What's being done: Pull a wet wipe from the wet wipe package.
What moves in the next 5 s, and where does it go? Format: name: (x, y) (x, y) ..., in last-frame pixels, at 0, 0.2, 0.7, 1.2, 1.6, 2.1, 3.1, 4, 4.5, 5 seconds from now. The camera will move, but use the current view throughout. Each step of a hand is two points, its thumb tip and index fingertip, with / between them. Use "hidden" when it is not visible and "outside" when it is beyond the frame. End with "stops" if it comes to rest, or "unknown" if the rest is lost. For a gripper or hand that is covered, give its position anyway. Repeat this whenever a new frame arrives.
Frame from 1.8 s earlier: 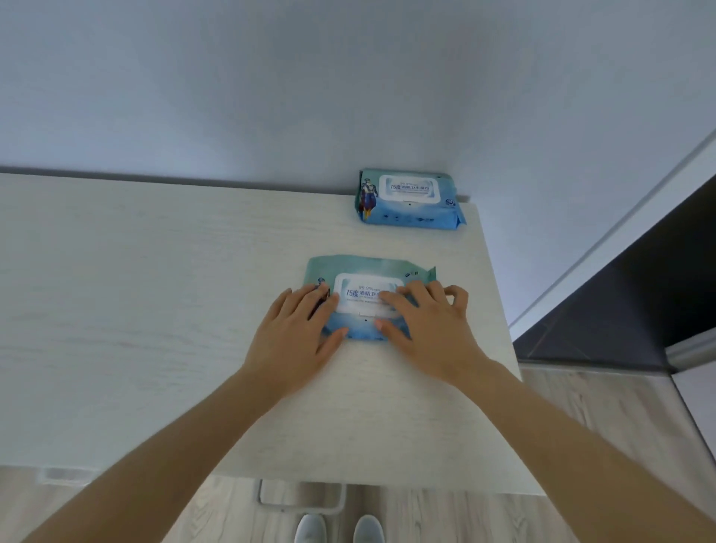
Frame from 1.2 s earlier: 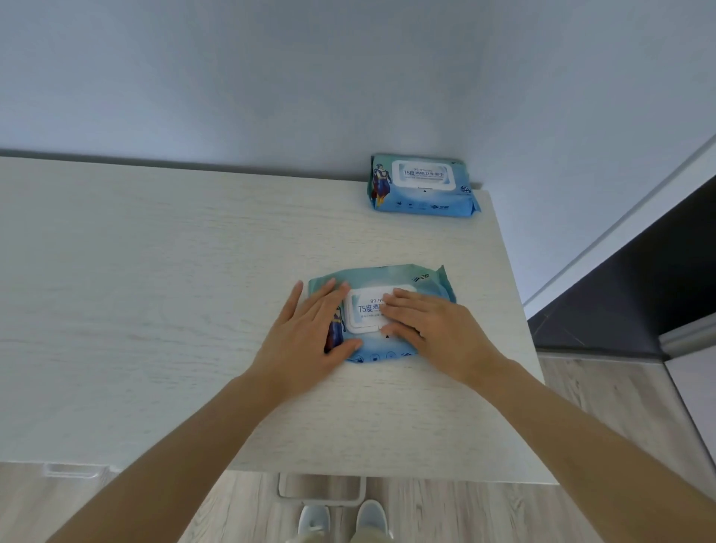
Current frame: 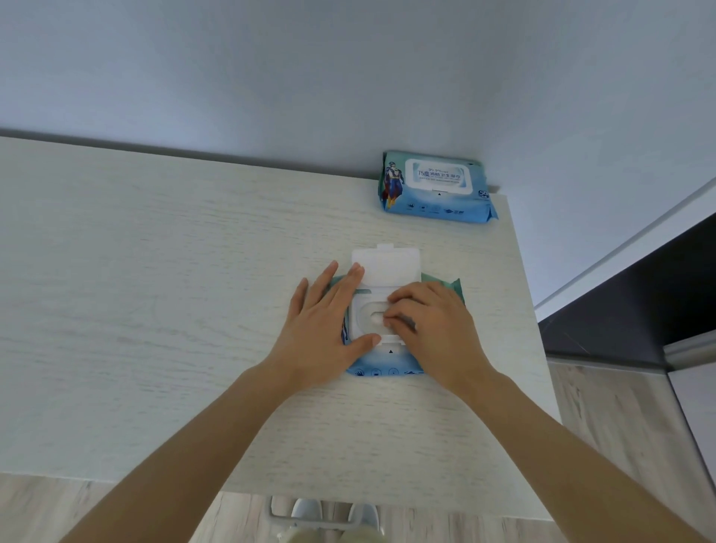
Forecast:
blue wet wipe pack: (389, 324) (390, 323) (390, 323) (390, 323) (390, 323) (388, 324) (403, 309) stops
white wet wipe: hidden hidden hidden hidden (364, 311) (382, 314) (410, 282) (412, 310) (412, 307) (426, 304)
left hand: (379, 332)/(359, 259) (379, 333)/(358, 258) (379, 331)/(360, 256) (380, 334)/(360, 257) (383, 334)/(358, 260) (379, 335)/(357, 262) (392, 318)/(373, 258) stops
right hand: (390, 320)/(389, 317) (389, 318)/(390, 318) (391, 322)/(391, 318) (380, 315)/(384, 314) (365, 307)/(369, 293) (375, 315)/(380, 305) (426, 269)/(421, 262) (417, 306)/(407, 297) (406, 298)/(404, 299) (431, 291)/(430, 282)

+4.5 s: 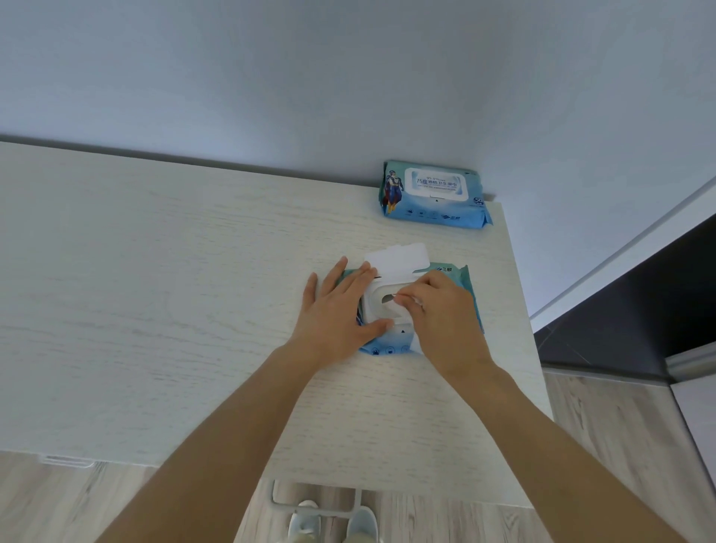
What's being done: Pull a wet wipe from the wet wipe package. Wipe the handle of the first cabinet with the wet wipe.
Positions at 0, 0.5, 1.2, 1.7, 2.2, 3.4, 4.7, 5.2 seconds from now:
blue wet wipe pack: (403, 308) (401, 308) (408, 310) (411, 309) (404, 305) (398, 250) stops
white wet wipe: (409, 305) (422, 300) (480, 295) (472, 328) (460, 317) (426, 324) (372, 381) (356, 357)
left hand: (389, 317)/(371, 261) (390, 318)/(371, 260) (404, 247)/(353, 210) (398, 230)/(379, 214) (408, 337)/(411, 302) (387, 307)/(381, 300) (330, 386)/(348, 361) (315, 374)/(329, 337)
right hand: (404, 296)/(402, 298) (426, 288)/(426, 280) (502, 277)/(502, 270) (480, 308)/(477, 302) (479, 300)/(478, 298) (448, 328)/(441, 309) (380, 436)/(364, 398) (357, 348)/(357, 319)

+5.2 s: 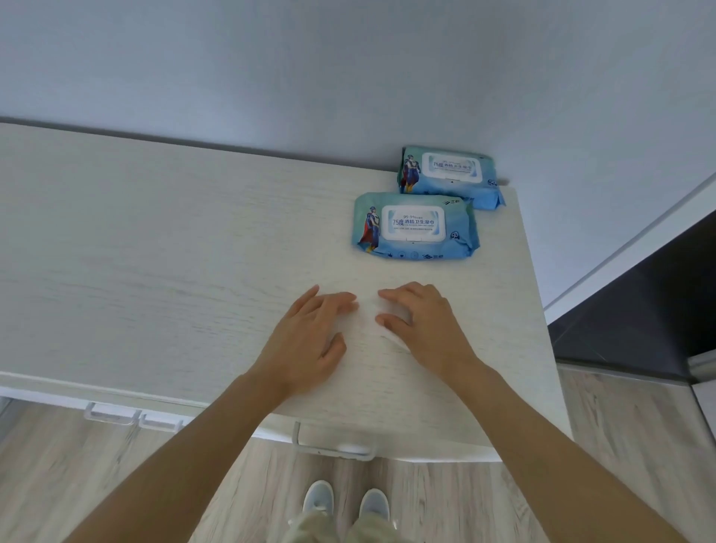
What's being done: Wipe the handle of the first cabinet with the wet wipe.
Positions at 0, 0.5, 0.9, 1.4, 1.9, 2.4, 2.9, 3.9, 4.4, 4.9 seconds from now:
white wet wipe: (375, 319) (386, 334) (377, 364) (329, 471) (347, 444) (369, 476) (375, 475) (388, 456) (369, 465) (359, 453)
left hand: (339, 329)/(351, 301) (324, 344)/(330, 311) (298, 407)/(303, 366) (255, 458)/(255, 404) (325, 424)/(270, 381) (334, 420)/(255, 381) (337, 420)/(266, 394) (330, 416)/(278, 398) stops
right hand: (376, 312)/(376, 287) (375, 330)/(377, 310) (372, 359)/(372, 349) (309, 458)/(316, 445) (345, 453)/(349, 445) (369, 477)/(371, 475) (371, 472)/(377, 473) (391, 460)/(397, 458) (375, 466)/(380, 469) (364, 453)/(364, 457)

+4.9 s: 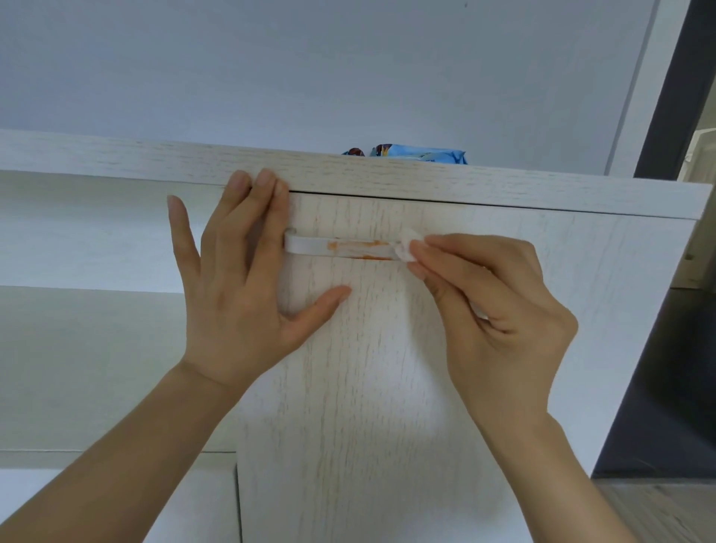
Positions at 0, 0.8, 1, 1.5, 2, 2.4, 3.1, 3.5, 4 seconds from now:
white wet wipe: (407, 246) (396, 247) (394, 245) (392, 252) (382, 253) (389, 251) (363, 250) (353, 258) (346, 259)
left hand: (344, 263)/(266, 182) (345, 264)/(268, 183) (344, 263)/(265, 180) (348, 263)/(263, 177) (349, 274)/(257, 188) (353, 265)/(264, 189) (351, 266)/(264, 189) (350, 272)/(262, 191) (352, 281)/(259, 170)
right hand: (415, 257)/(420, 235) (416, 254)/(415, 237) (411, 253)/(408, 238) (405, 258)/(404, 237) (402, 262)/(397, 246) (400, 252)/(398, 241) (381, 246)/(378, 232) (372, 252)/(374, 243) (365, 252)/(368, 242)

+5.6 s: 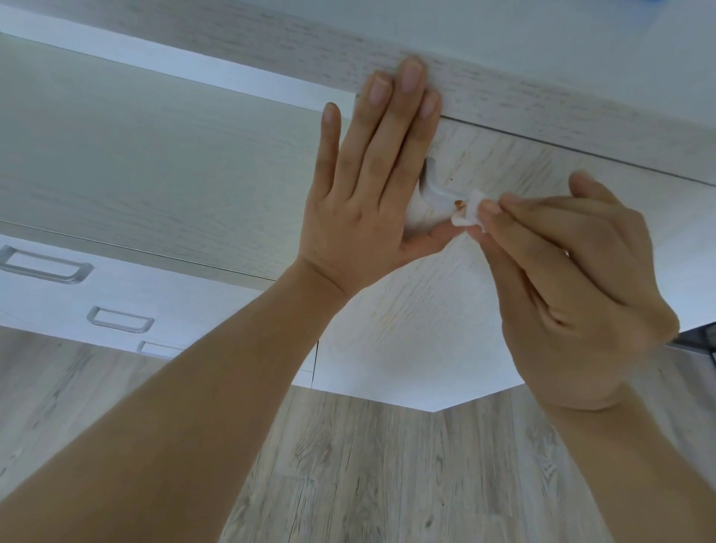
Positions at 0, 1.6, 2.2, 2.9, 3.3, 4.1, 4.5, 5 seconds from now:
white wet wipe: (469, 209) hidden (468, 219) (415, 189) (428, 198) (525, 226) (577, 235) (597, 231)

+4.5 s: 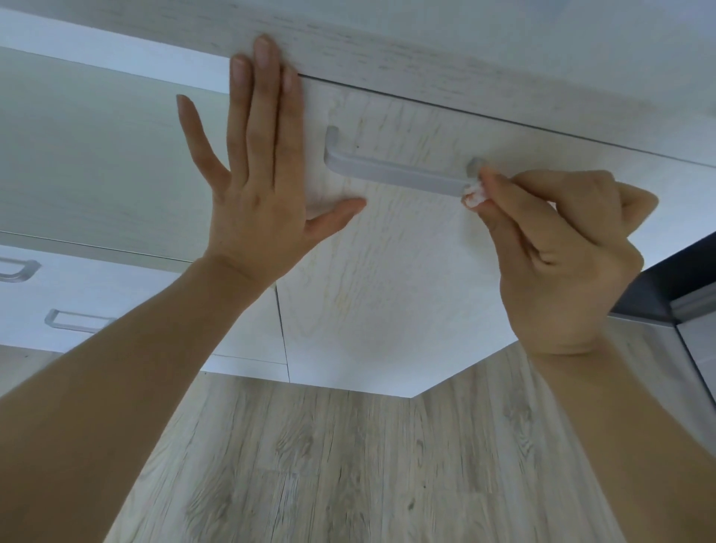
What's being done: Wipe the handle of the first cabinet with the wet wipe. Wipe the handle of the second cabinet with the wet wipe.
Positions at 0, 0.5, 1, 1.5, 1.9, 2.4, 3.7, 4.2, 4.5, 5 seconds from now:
white wet wipe: (474, 194) (467, 180) (55, 252) outside outside outside (14, 278) stops
left hand: (364, 181)/(269, 73) (320, 223)/(266, 114) (46, 311)/(22, 236) outside outside (16, 272)/outside (1, 255)/outside stops
right hand: (493, 179)/(494, 170) (472, 182)/(475, 167) (37, 250)/(48, 229) outside outside outside (23, 280)/(7, 268) (10, 276)/(7, 265) (15, 275)/(12, 267) (19, 279)/(18, 270)

